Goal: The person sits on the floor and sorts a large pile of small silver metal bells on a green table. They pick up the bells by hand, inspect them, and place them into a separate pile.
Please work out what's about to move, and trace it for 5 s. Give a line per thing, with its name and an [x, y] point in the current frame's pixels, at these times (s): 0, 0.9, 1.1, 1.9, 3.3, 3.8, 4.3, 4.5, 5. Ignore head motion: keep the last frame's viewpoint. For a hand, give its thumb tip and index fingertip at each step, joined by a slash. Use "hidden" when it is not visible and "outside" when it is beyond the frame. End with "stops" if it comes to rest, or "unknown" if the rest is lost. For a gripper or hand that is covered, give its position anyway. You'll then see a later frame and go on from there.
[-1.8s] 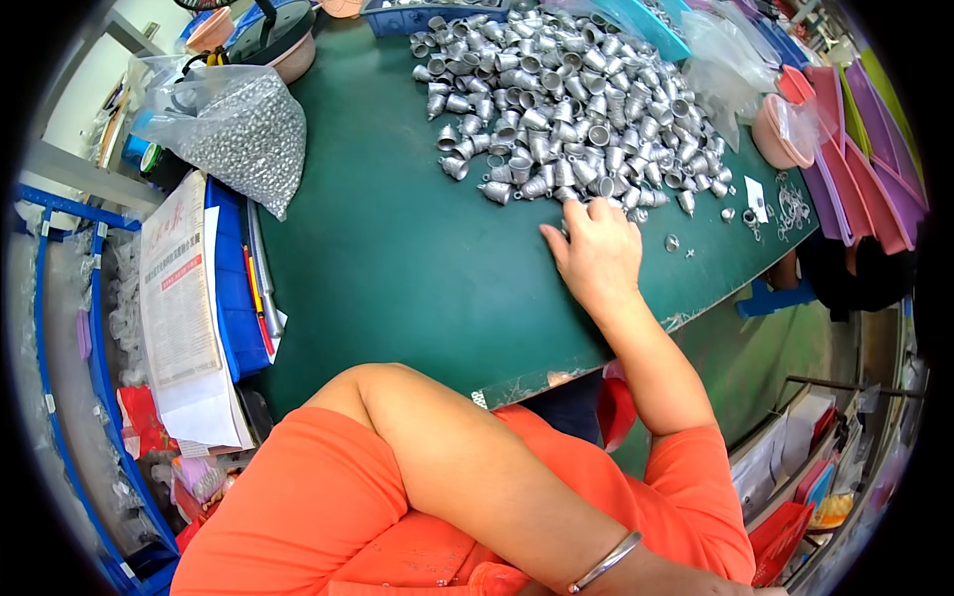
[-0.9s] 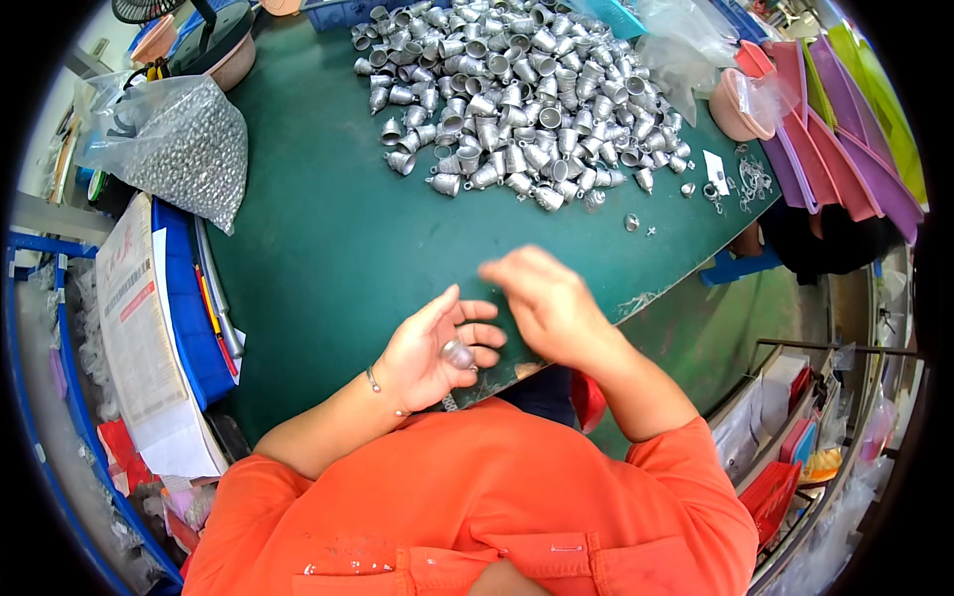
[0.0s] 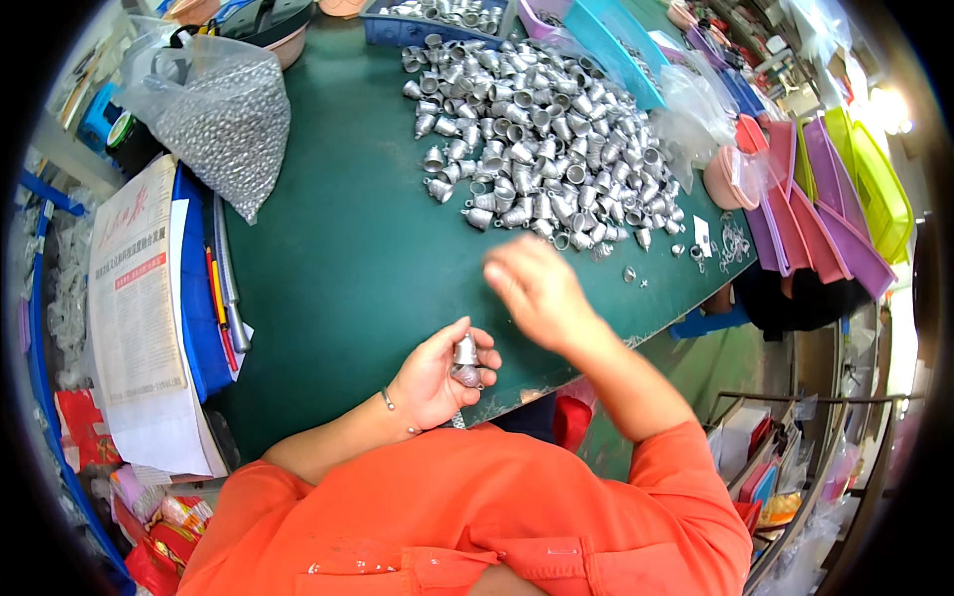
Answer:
small silver bell: [467, 375] [464, 377] [466, 376] [475, 399] [476, 395] [468, 396] stops
small silver bell: [465, 352] [465, 356] [465, 356] [479, 386] stops
bunch of silver bells: [544, 221] [515, 255] [514, 255] [457, 286] [472, 271] stops
small silver bell: hidden hidden hidden hidden [449, 203] [644, 124] hidden hidden hidden
left hand: [464, 318]/[481, 345] [468, 326]/[481, 349] [468, 326]/[482, 349] [496, 358]/[513, 377] [496, 355]/[510, 375] [485, 357]/[503, 380] stops
right hand: [492, 272]/[494, 260] [594, 212]/[604, 197] [560, 211]/[573, 188] [451, 236]/[462, 218] [464, 221]/[465, 215] [648, 97]/[641, 99] [594, 70]/[591, 73] [563, 163]/[569, 154] [587, 84]/[598, 83]

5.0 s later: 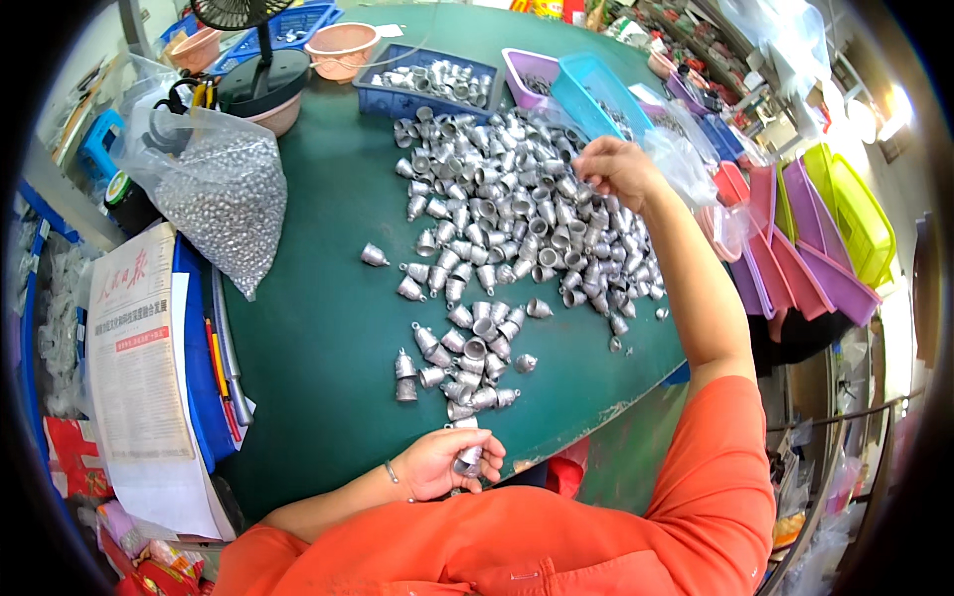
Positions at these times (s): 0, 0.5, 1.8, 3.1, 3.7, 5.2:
small silver bell: [465, 469] [467, 465] [459, 449] [458, 450] [458, 450] hidden
small silver bell: [470, 456] [470, 450] [454, 432] [453, 433] [455, 432] [440, 477]
small silver bell: hidden hidden [513, 400] [513, 400] [504, 392] [466, 447]
left hand: [479, 430]/[497, 453] [478, 424]/[498, 446] [455, 404]/[474, 423] [455, 405]/[474, 424] [457, 405]/[474, 423] [471, 422]/[495, 433]
right hand: [576, 162]/[586, 159] [451, 205]/[441, 193] [577, 401]/[547, 374] [578, 408]/[533, 405] [506, 403]/[508, 381] [505, 394]/[498, 371]

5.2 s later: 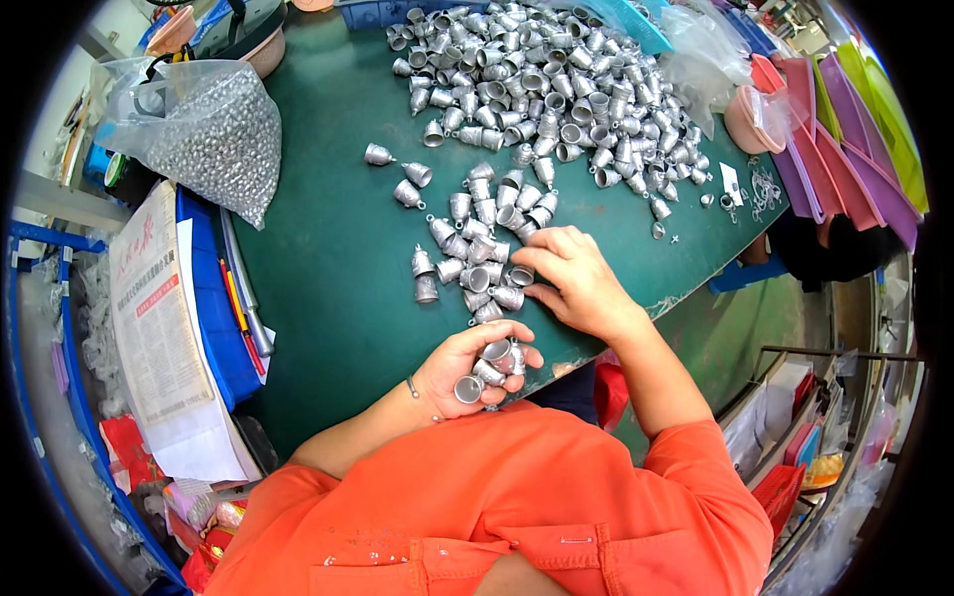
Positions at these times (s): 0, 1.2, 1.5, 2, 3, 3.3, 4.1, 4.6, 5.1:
small silver bell: [528, 232] [528, 232] [533, 240] [574, 267] [581, 273] [585, 285] hidden hidden hidden
small silver bell: hidden hidden hidden [531, 283] [549, 274] [557, 288] hidden hidden hidden
handful of silver bells: [493, 368] [493, 369] [495, 367] [492, 368] [505, 363] [491, 365] [531, 304] [665, 355] hidden
left hand: [500, 322]/[527, 334] [503, 325]/[525, 334] [503, 326]/[527, 333] [504, 326]/[524, 335] [515, 321]/[534, 333] [503, 324]/[525, 332] [557, 312]/[560, 278] [510, 304]/[527, 291] [454, 293]/[463, 277]
right hand: [537, 289]/[526, 262] [560, 258]/[557, 239] [536, 253]/[540, 233] [592, 258]/[560, 244] [559, 288]/[565, 267] [553, 305]/[555, 275] [554, 248]/[510, 232] [699, 342]/[684, 326] [627, 319]/[616, 318]

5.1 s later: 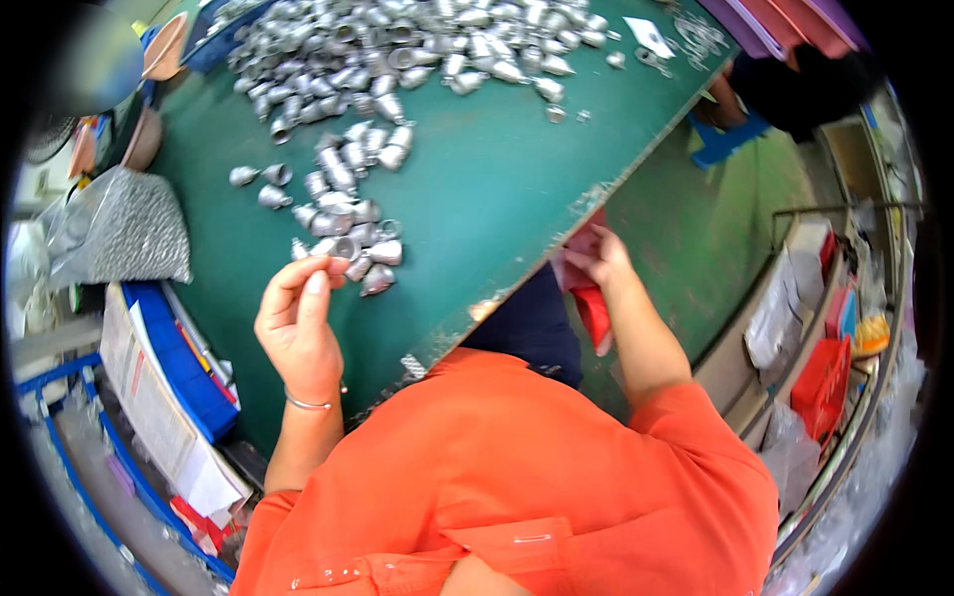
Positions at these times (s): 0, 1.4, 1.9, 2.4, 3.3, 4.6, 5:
small silver bell: hidden [345, 311] [345, 315] [346, 319] [338, 329] [378, 343] [377, 343]
small silver bell: hidden [398, 278] [415, 269] [430, 261] [450, 274] [422, 256] [454, 235]
small silver bell: hidden hidden [371, 289] [356, 286] [379, 278] [379, 278] [433, 233]
small silver bell: hidden hidden [378, 270] [400, 276] [418, 246] hidden hidden
left hand: [314, 277]/[319, 257] [319, 306]/[346, 275] [384, 306]/[361, 285] [370, 299]/[353, 286] [367, 307]/[355, 301] [375, 308]/[384, 308] [376, 308]/[385, 308]
right hand: [595, 224]/[586, 227] [412, 300]/[387, 225] [398, 273]/[366, 258] [407, 293]/[401, 261] [431, 227]/[398, 228] [428, 268]/[430, 193] [434, 252]/[433, 217]

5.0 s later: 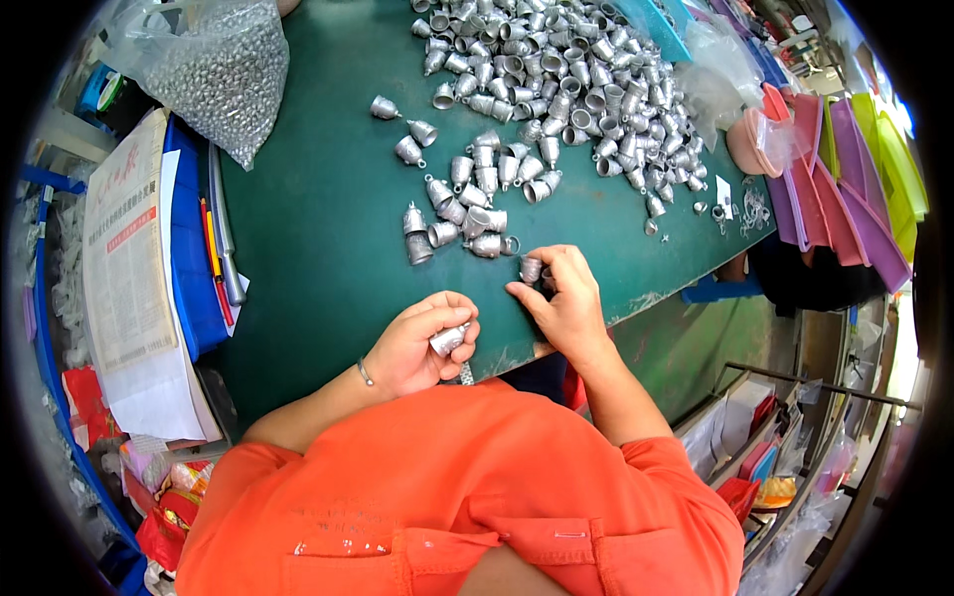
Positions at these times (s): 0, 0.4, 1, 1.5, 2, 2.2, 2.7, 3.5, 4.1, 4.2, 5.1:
small silver bell: [447, 340] [445, 340] [467, 327] stops
small silver bell: [547, 280] [576, 280] hidden hidden hidden hidden hidden hidden hidden hidden hidden
small silver bell: [531, 270] [563, 265] [494, 61] hidden hidden hidden hidden hidden hidden hidden hidden
small silver bell: hidden hidden hidden hidden [549, 207] [559, 228] [621, 225] [599, 244] [569, 186] [576, 200] [479, 303]
small silver bell: hidden hidden hidden hidden hidden hidden [563, 196] [602, 215] hidden hidden hidden
small silver bell: hidden hidden hidden hidden hidden hidden hidden hidden [541, 173] [546, 184] [442, 309]
left hand: [462, 308]/[471, 313] [462, 310]/[470, 312] [483, 295]/[491, 291] [487, 303]/[491, 293] [483, 300]/[490, 291] stops
right hand: [520, 284]/[539, 257] [548, 277]/[574, 231] [492, 27]/[480, 40] outside/[520, 1] [543, 228]/[552, 197] [549, 248]/[560, 212] [627, 233]/[611, 182] [620, 202]/[583, 188] [534, 184]/[556, 160] [539, 195]/[570, 159] [517, 247]/[500, 240]

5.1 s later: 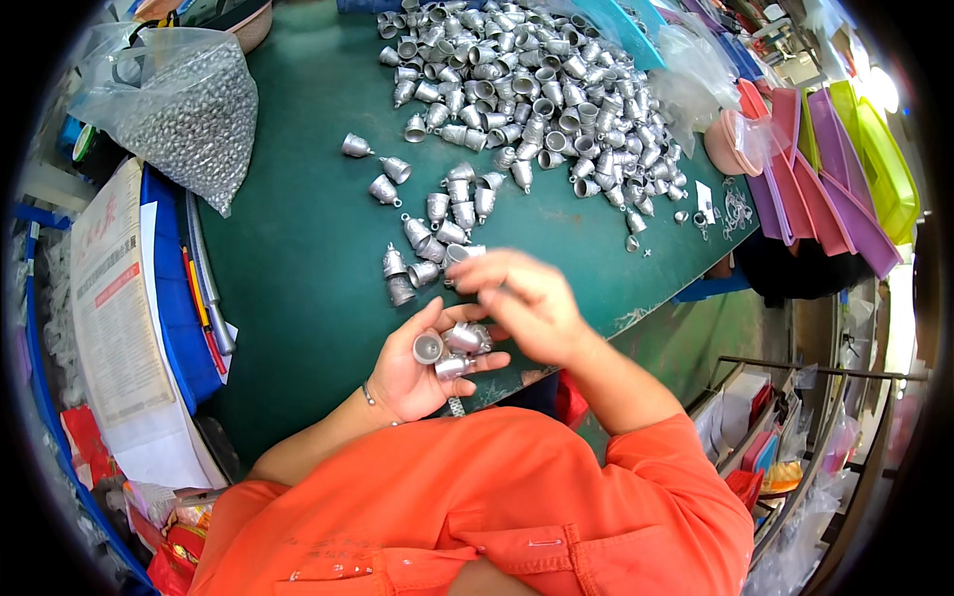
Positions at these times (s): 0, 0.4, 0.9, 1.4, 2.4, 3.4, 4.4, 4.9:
small silver bell: [452, 367] [450, 367] [450, 370] [450, 367] [451, 368] [451, 369] [452, 368] [421, 339]
small silver bell: [464, 338] [453, 341] [455, 343] [454, 342] [455, 344] [455, 344] [456, 342] [416, 317]
small silver bell: [428, 347] [431, 357] [431, 360] [433, 358] [434, 359] [434, 360] [434, 358] [404, 348]
small silver bell: [522, 174] [524, 176] [535, 220] [540, 206] [548, 262] [543, 249] [548, 250] [535, 308]
small silver bell: [484, 201] [484, 201] [484, 201] [484, 201] [528, 220] hidden hidden hidden
small silver bell: hidden hidden [486, 179] [486, 179] [486, 179] [523, 209] [529, 206] [526, 247]
left hand: [435, 303]/[480, 312] [447, 317]/[468, 321] [448, 318]/[469, 324] [451, 318]/[469, 322] [449, 318]/[469, 323] [452, 319]/[470, 324] [451, 319]/[472, 325] [404, 301]/[423, 291]
right hand: [496, 282]/[479, 276] [524, 191]/[535, 169] [508, 227]/[512, 207] [556, 210]/[544, 184] [552, 218]/[525, 192] [545, 201]/[503, 192] [540, 219]/[540, 186] [538, 233]/[519, 247]

